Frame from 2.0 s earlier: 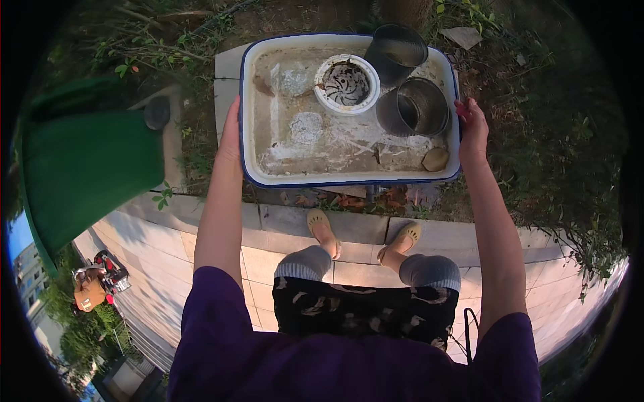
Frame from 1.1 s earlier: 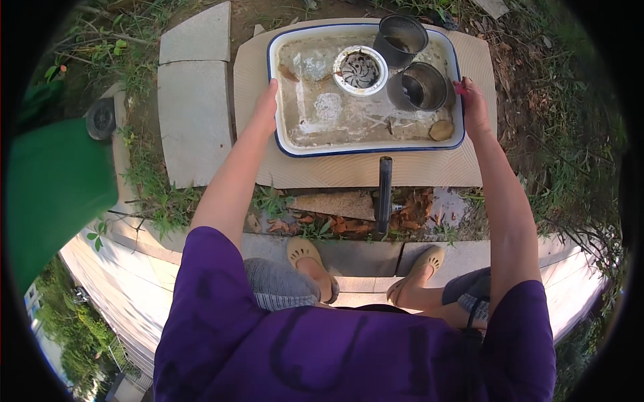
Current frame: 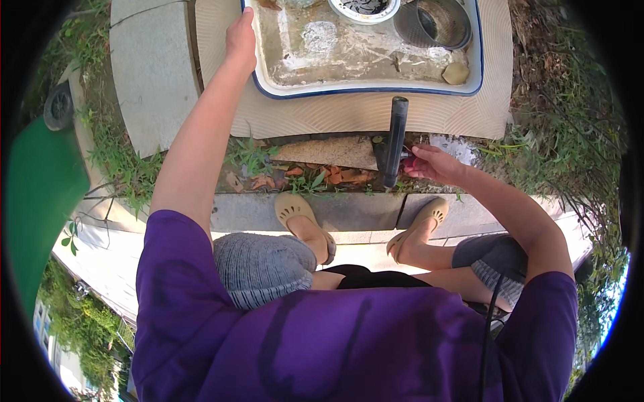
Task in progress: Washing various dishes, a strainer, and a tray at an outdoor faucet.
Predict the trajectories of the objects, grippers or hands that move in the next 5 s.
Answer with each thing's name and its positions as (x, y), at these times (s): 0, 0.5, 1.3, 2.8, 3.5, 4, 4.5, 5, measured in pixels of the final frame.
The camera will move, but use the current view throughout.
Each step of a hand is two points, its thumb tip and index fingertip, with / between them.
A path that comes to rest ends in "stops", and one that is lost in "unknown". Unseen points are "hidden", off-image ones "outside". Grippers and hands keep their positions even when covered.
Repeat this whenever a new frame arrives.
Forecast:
white enamel tray with blue rim: (364, 35) (368, 31) (375, 25) (361, 21) stops
white slotted strainer cup: (364, 5) (364, 5) (364, 5) (405, 30) (403, 28) (390, 43) (391, 48) (391, 52)
white rimmed plastic cup: (363, 21) (363, 21) (363, 21) (386, 15) (377, 10) (371, 17) (384, 15) (411, 20)
right hand: (414, 147)/(408, 150) (412, 145)/(407, 150) (422, 165)/(430, 156) unknown

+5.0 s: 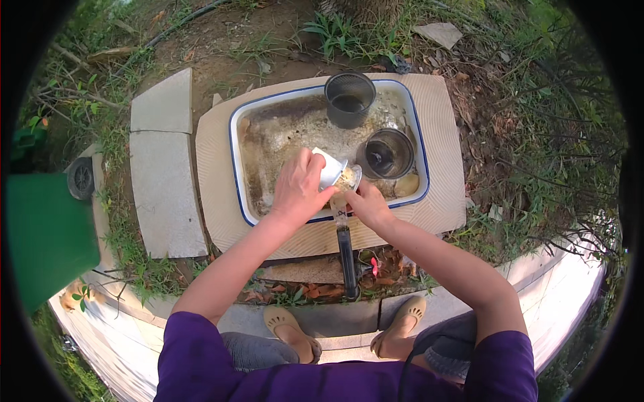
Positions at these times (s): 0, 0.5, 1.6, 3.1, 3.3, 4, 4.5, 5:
white slotted strainer cup: (348, 178) (320, 181) (322, 167) (320, 189) (333, 166) (325, 175) (327, 181) (327, 167)
white rimmed plastic cup: (328, 169) (309, 185) (295, 195) (295, 195) (295, 195) (230, 170) (250, 165) (250, 165)
steel wool scrubber: (399, 65) (399, 65) (406, 62) (344, 191) (351, 173) (348, 193) (337, 193) (341, 179)
left hand: (331, 191)/(327, 166) (305, 179)/(301, 142) (284, 180)/(285, 136) (342, 155)/(348, 145) (330, 172)/(326, 148) (265, 172)/(275, 162) (308, 158)/(324, 162) (306, 146)/(324, 146)
right hand: (344, 188)/(347, 193) (340, 180)/(339, 191) (416, 74)/(420, 75) (336, 189)/(332, 177) (345, 169)/(345, 161) (339, 170)/(334, 167) (332, 191)/(323, 181) (335, 173)/(324, 164)

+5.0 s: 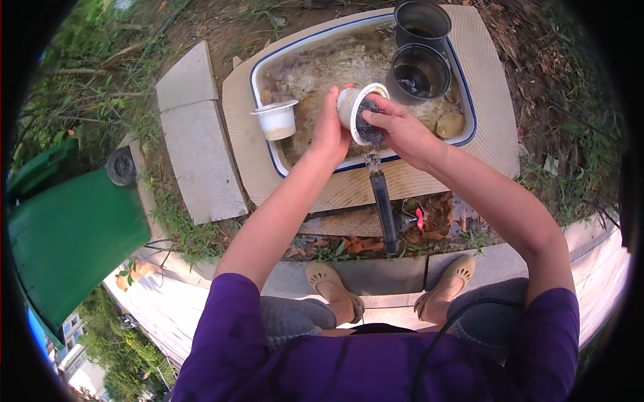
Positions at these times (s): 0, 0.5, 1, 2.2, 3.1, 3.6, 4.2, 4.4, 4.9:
white slotted strainer cup: (362, 113) (358, 119) (351, 123) (358, 127) (338, 122) (351, 132) (357, 133) (366, 130) (351, 126)
steel wool scrubber: (369, 121) (372, 119) (361, 122) (373, 135) (385, 114) (365, 116) (367, 149) (387, 115) (363, 149)
left hand: (331, 90)/(352, 89) (338, 100)/(359, 108) (338, 102)/(355, 117) (337, 102)/(352, 101) (321, 106)/(344, 101) (338, 112)/(358, 110) (336, 115)/(356, 112) (342, 112)/(363, 111) (329, 111)/(353, 106)
right hand: (364, 115)/(352, 107) (376, 149)/(365, 135) (383, 140)/(364, 132) (361, 130)/(351, 126) (385, 108)/(381, 100) (371, 129)/(365, 109) (377, 155)/(366, 143) (391, 124)/(389, 110) (384, 154)/(365, 145)

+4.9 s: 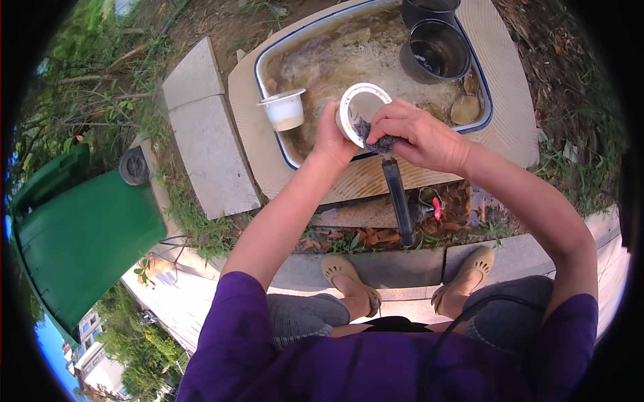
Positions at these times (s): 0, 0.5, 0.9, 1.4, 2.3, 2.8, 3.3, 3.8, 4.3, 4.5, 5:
white slotted strainer cup: (363, 115) (368, 118) (374, 125) (358, 99) (367, 100) (382, 113) (375, 106) (364, 106) (369, 96) (390, 115) (367, 100)
steel wool scrubber: (374, 138) (363, 112) (381, 136) (392, 91) (361, 106) (385, 108) (380, 111) (364, 110) (365, 109) (393, 82) (369, 98)
left hand: (338, 99)/(362, 93) (353, 98)/(372, 93) (352, 93)/(371, 93) (337, 84)/(357, 81) (369, 113)/(372, 98) (391, 131)/(389, 107) (381, 125)/(378, 101) (375, 126)/(379, 107) (375, 128)/(377, 98) (381, 135)/(394, 108) (372, 112)/(379, 100)
right hand: (397, 142)/(376, 133) (391, 126)/(372, 119) (370, 125)/(362, 122) (397, 104)/(391, 82) (371, 116)/(363, 93) (390, 113)/(380, 97) (394, 113)/(379, 96) (380, 115)/(364, 101) (382, 121)/(365, 104) (392, 87)/(382, 80) (379, 105)/(368, 91)

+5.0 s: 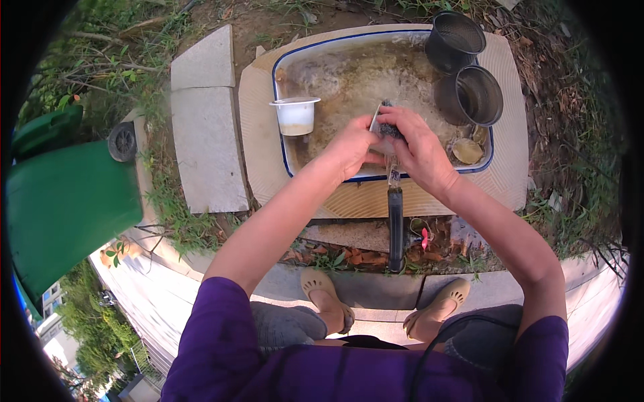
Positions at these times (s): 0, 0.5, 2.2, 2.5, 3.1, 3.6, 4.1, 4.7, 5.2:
white slotted strainer cup: (383, 126) (382, 113) (396, 137) (379, 114) (418, 140) (225, 88) (218, 139) (212, 154) (212, 154)
dark textured plastic pot: (470, 95) (470, 95) (470, 95) (470, 95) (474, 127) (388, 132) (386, 144) (384, 133) (379, 137)
steel wool scrubber: (389, 125) (386, 135) (404, 100) (387, 136) (478, 158) (432, 165) (420, 174) (441, 169) hidden
left hand: (387, 138)/(394, 128) (379, 127)/(379, 112) (396, 159)/(407, 127) (385, 142)/(393, 120) (395, 123)/(416, 125) (214, 87)/(216, 85) (214, 126)/(198, 121) (346, 112)/(380, 119) (367, 109)/(371, 113)
right hand: (398, 134)/(390, 118) (407, 154)/(392, 137) (405, 108)/(400, 95) (394, 141)/(381, 119) (476, 175)/(480, 154) (417, 137)/(412, 142) (412, 162)/(406, 161) (426, 161)/(432, 135) (393, 153)/(390, 147)

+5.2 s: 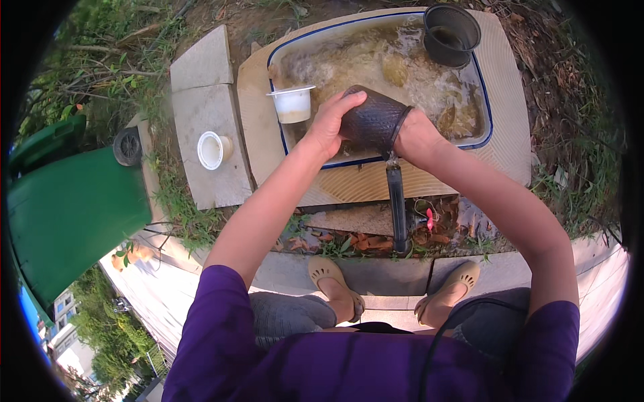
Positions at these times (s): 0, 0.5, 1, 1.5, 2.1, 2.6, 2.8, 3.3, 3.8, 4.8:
dark textured plastic pot: (374, 121) (374, 118) (372, 121) (373, 122) (378, 132) (358, 115) (373, 128) (376, 114) (327, 96) (207, 111)
steel wool scrubber: hidden hidden hidden hidden hidden (414, 99) (379, 136) (417, 135) (414, 137) hidden
left hand: (360, 94)/(365, 98) (357, 83)/(362, 94) (340, 95)/(360, 100) (349, 95)/(365, 102) (358, 100)/(375, 115) (316, 98)/(354, 104) (340, 102)/(375, 112) (360, 95)/(355, 81) (363, 114)/(311, 50) (219, 168)/(223, 169)
right hand: (391, 136)/(386, 130) (391, 157)/(373, 134) (356, 148)/(354, 144) (365, 148)/(354, 133) (379, 163)/(372, 138) (422, 112)/(405, 88) (387, 128)/(380, 112) (407, 118)/(398, 111) (404, 109)/(391, 100) (229, 108)/(230, 104)

